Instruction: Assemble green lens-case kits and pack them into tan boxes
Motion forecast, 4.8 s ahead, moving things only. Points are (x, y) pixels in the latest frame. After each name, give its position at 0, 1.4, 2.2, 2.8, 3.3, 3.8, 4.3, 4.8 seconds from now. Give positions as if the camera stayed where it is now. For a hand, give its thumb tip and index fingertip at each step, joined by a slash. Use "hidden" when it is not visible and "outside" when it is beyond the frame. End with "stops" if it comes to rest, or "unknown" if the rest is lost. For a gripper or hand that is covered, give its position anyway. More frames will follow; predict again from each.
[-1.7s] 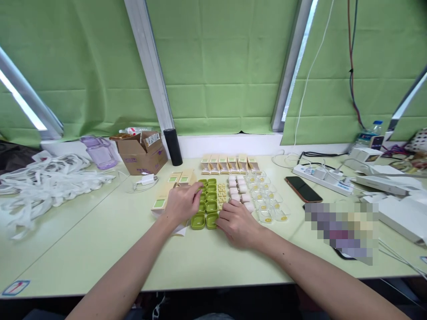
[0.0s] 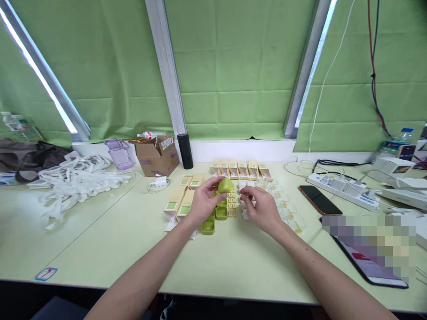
green square plastic lid: (225, 187) (220, 186) (230, 195) (232, 197) (234, 200) stops
left hand: (229, 195)/(224, 178) (217, 187)/(222, 177) (226, 195)/(232, 186) (228, 197)/(235, 188) (231, 199)/(238, 191) (233, 202)/(239, 193) (231, 201)/(235, 189) (236, 199)/(231, 188)
right hand: (243, 196)/(239, 196) (239, 194)/(240, 197) (241, 194)/(239, 189) (242, 200)/(232, 198) (239, 199)/(235, 200) (239, 200)/(234, 204) (241, 204)/(233, 202) (236, 204)/(234, 190)

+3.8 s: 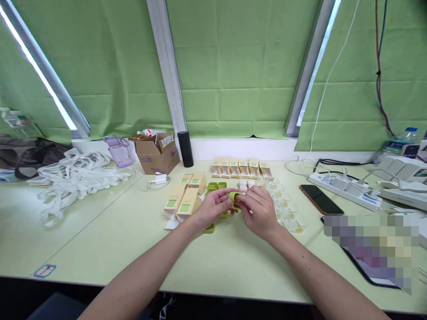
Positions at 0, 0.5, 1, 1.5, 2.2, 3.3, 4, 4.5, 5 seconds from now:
small pale yellow ring handle: (237, 196) (237, 196) (231, 191) (230, 193) (228, 194) (231, 192) (227, 194) stops
left hand: (234, 201)/(239, 191) (232, 199)/(236, 188) (236, 198)/(232, 187) (232, 197)/(230, 198) (232, 196)/(228, 198) (227, 192)/(225, 186) (233, 202)/(235, 186) stops
right hand: (240, 199)/(235, 202) (242, 202)/(234, 200) (236, 203)/(235, 188) (237, 203)/(235, 189) (236, 202)/(234, 189) (240, 200)/(237, 182) (238, 202)/(233, 196) (238, 202)/(229, 196) (239, 202)/(231, 199)

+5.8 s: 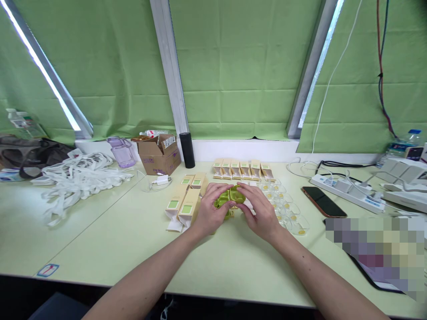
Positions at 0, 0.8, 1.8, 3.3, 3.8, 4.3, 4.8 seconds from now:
green square plastic lid: (236, 196) (235, 194) (222, 185) (222, 184) (226, 186) (227, 189) (229, 190)
small pale yellow ring handle: (230, 195) (234, 193) hidden hidden hidden (221, 188) (222, 189)
white rounded insert block: hidden hidden (261, 215) (244, 183) (242, 185) (237, 190) (236, 191)
left hand: (236, 200)/(235, 187) (230, 192)/(229, 209) (225, 190)/(223, 179) (221, 184)/(226, 186) (223, 185)/(226, 177) (229, 190)/(229, 182) (231, 192)/(230, 183)
right hand: (240, 204)/(236, 189) (238, 199)/(236, 188) (263, 213)/(261, 209) (243, 187)/(243, 177) (240, 189)/(241, 180) (236, 191)/(234, 186) (236, 192)/(232, 186)

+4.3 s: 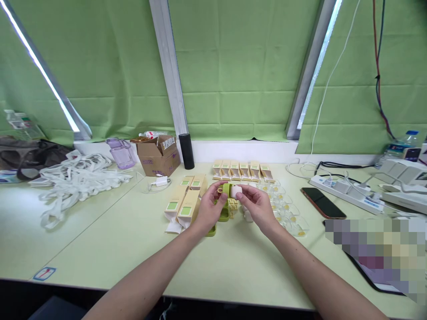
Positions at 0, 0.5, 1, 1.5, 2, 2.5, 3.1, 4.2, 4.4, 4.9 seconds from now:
left hand: (229, 192)/(228, 183) (230, 194)/(229, 185) (236, 200)/(231, 185) (233, 200)/(229, 181) (232, 202)/(229, 181) (229, 198)/(226, 182) (230, 193)/(235, 191) (233, 195)/(236, 189) (237, 198)/(235, 191) (235, 196)/(236, 194)
right hand: (236, 193)/(234, 187) (235, 194)/(231, 188) (235, 192)/(231, 187) (233, 193)/(230, 190) (233, 194)/(231, 193) (228, 199)/(231, 190) (233, 201)/(228, 190) stops

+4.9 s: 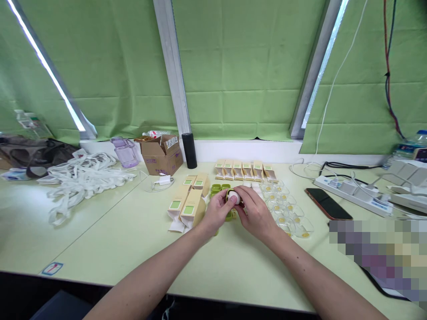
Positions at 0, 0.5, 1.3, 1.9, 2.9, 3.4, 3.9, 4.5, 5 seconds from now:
green square plastic lid: (231, 195) (233, 194) (236, 191) (239, 191) (228, 186) (227, 186) (219, 183) stops
white rounded insert block: (234, 196) (233, 195) (233, 186) hidden (234, 189) (233, 188) (224, 185) stops
clear plastic cup with yellow sticker: hidden hidden hidden hidden (284, 229) (282, 222) (241, 179) (244, 186) (248, 187)
left hand: (239, 196)/(239, 194) (235, 194)/(239, 195) (230, 190)/(238, 204) (234, 193)/(233, 186) (230, 194)/(230, 186) (229, 193)/(229, 186) (219, 186)/(221, 183) stops
right hand: (236, 202)/(231, 188) (236, 201)/(235, 185) (236, 201)/(239, 188) (236, 200)/(239, 188) (274, 193)/(273, 196) (286, 221)/(285, 229) (245, 178)/(247, 181) (251, 179)/(250, 184) (256, 177)/(253, 176)

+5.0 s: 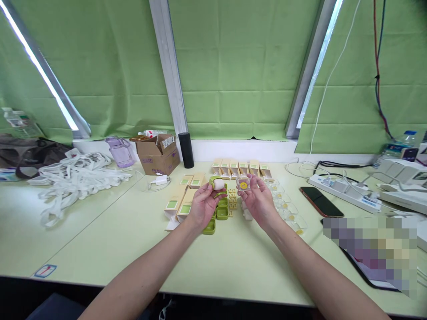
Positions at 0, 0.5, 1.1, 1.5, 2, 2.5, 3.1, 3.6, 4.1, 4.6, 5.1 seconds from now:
green square plastic lid: (216, 183) (215, 183) (215, 182) (217, 182) (227, 188) (229, 191) (232, 186) (230, 189) (231, 186) (228, 184) (226, 185)
small pale yellow ring handle: hidden hidden hidden hidden (221, 181) (225, 184) (231, 180) (230, 182) (230, 180) hidden hidden
white rounded insert block: (219, 184) (219, 185) (220, 184) (222, 184) (231, 191) (232, 195) (232, 191) (231, 193) (232, 190) (232, 186) (230, 185)
clear plastic cup with yellow sticker: (243, 186) (233, 196) (236, 190) (235, 195) (233, 196) (233, 198) (233, 192) (232, 194) (233, 190) (233, 186) (231, 185)
left hand: (214, 185)/(218, 184) (214, 185)/(215, 186) (217, 186)/(214, 183) (219, 187)/(216, 177) (226, 193)/(226, 181) (227, 195)/(228, 184) (231, 196)/(228, 183) (232, 196)/(228, 185) (228, 191)/(227, 182) (231, 196)/(225, 181) (226, 195)/(226, 179)
right hand: (251, 177)/(249, 176) (235, 205)/(238, 198) (245, 181)/(243, 183) (242, 181)/(236, 190) (238, 184)/(233, 193) (239, 184)/(232, 191) (239, 185)/(238, 181) (237, 187)/(235, 186) (226, 198)/(233, 180) (233, 191)/(237, 178) (232, 194)/(233, 188)

